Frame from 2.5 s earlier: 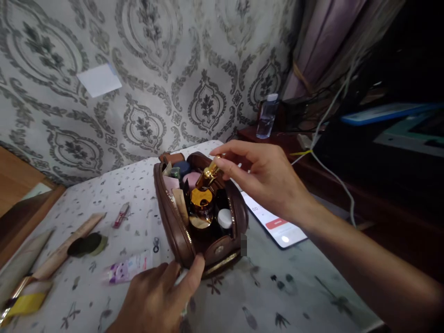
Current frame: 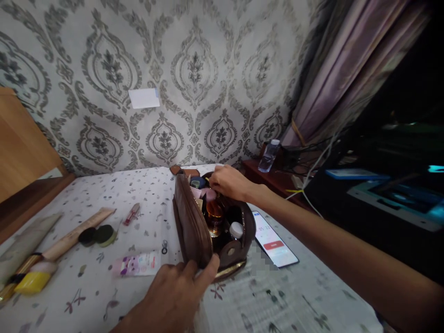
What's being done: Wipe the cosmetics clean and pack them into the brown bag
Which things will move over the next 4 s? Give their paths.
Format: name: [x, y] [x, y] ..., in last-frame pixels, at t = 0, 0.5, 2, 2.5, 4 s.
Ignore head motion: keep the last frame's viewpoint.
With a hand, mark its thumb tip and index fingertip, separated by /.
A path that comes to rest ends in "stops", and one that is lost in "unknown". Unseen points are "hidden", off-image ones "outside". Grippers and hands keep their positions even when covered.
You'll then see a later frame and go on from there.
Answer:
white wipe: hidden [184, 294] outside outside hidden
left hand: [185, 289]/[215, 257] [179, 291]/[195, 265] outside [13, 284]/[31, 269] [40, 279]/[38, 265]
right hand: [213, 184]/[213, 188] [221, 176]/[218, 175] [92, 294]/[90, 290] [95, 293]/[89, 291] [123, 269]/[123, 254]

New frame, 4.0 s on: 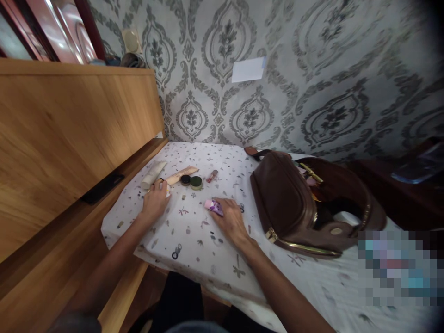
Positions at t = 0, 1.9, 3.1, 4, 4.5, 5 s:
yellow jar: hidden [205, 209] [216, 206] [363, 206] [340, 223] [318, 232]
white wipe: hidden [195, 225] hidden [326, 266] hidden hidden
left hand: [169, 193]/[166, 185] [207, 191]/[203, 201] unknown
right hand: [212, 210]/[212, 201] [199, 216]/[202, 201] [216, 211]/[214, 201] [363, 210]/[357, 191] [342, 226]/[346, 226] [320, 228]/[320, 230]

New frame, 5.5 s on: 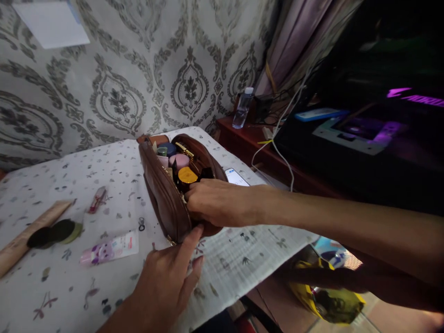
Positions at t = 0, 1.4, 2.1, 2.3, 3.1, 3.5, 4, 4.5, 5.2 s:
green jar with dark green lid: [66, 231] [66, 231] [66, 231] [66, 231] [68, 235] [85, 261] [93, 294] [96, 279] [123, 269]
white wipe: hidden hidden hidden [31, 293] [48, 290] [58, 288] [77, 288] [71, 332] [98, 319]
left hand: [199, 256]/[204, 229] [183, 248]/[194, 225] [92, 281]/[104, 267] [35, 275]/[50, 259] [69, 238]/[69, 224] [76, 273]/[81, 246] [87, 262]/[84, 273] [80, 258]/[95, 252] unknown
right hand: [198, 215]/[201, 220] [194, 188]/[202, 204] [157, 250]/[128, 260] [125, 281]/[104, 297] [98, 283]/[84, 285] [93, 292]/[88, 247] [79, 330]/[84, 291] outside/[80, 259] outside/[84, 252]

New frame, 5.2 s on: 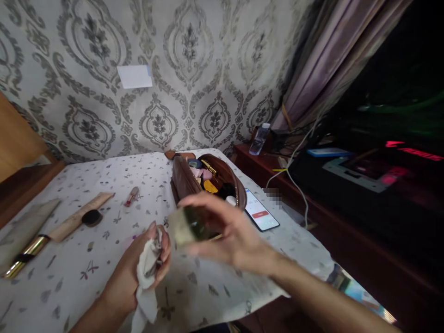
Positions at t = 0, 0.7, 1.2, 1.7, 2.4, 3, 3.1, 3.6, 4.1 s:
green jar with dark green lid: [189, 226] [218, 196] [217, 201] stops
small jar with black lid: [92, 218] [92, 218] [92, 218] [92, 218] hidden hidden hidden [129, 251] [140, 224]
white wipe: [143, 278] [160, 274] [158, 274] [97, 257] [110, 247] [121, 238] [124, 243] [116, 244] [125, 238]
right hand: [182, 255]/[178, 207] [220, 205]/[211, 192] [221, 207]/[210, 198] [168, 252]/[167, 263] [124, 250]/[117, 252] [122, 255]/[121, 252] [120, 262]/[116, 254] [112, 274]/[124, 226] [122, 253]/[131, 225]

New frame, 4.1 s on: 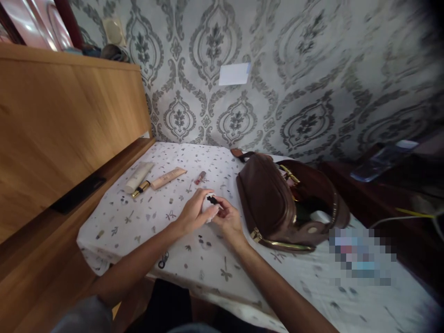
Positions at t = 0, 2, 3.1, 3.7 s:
small jar with black lid: [212, 201] [201, 207] [371, 211] [305, 194]
white wipe: [207, 205] [190, 220] hidden hidden
left hand: [213, 204]/[214, 193] [206, 190]/[202, 206] [276, 210]/[315, 205] [279, 209]/[298, 208]
right hand: [202, 215]/[209, 199] [199, 216]/[204, 202] [370, 221]/[378, 203] [330, 199]/[323, 190]

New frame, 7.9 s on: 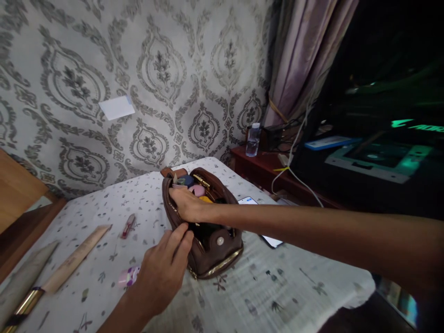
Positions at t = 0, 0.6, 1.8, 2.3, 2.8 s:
small gold cosmetic tube: [201, 181] hidden hidden [191, 167] [191, 206]

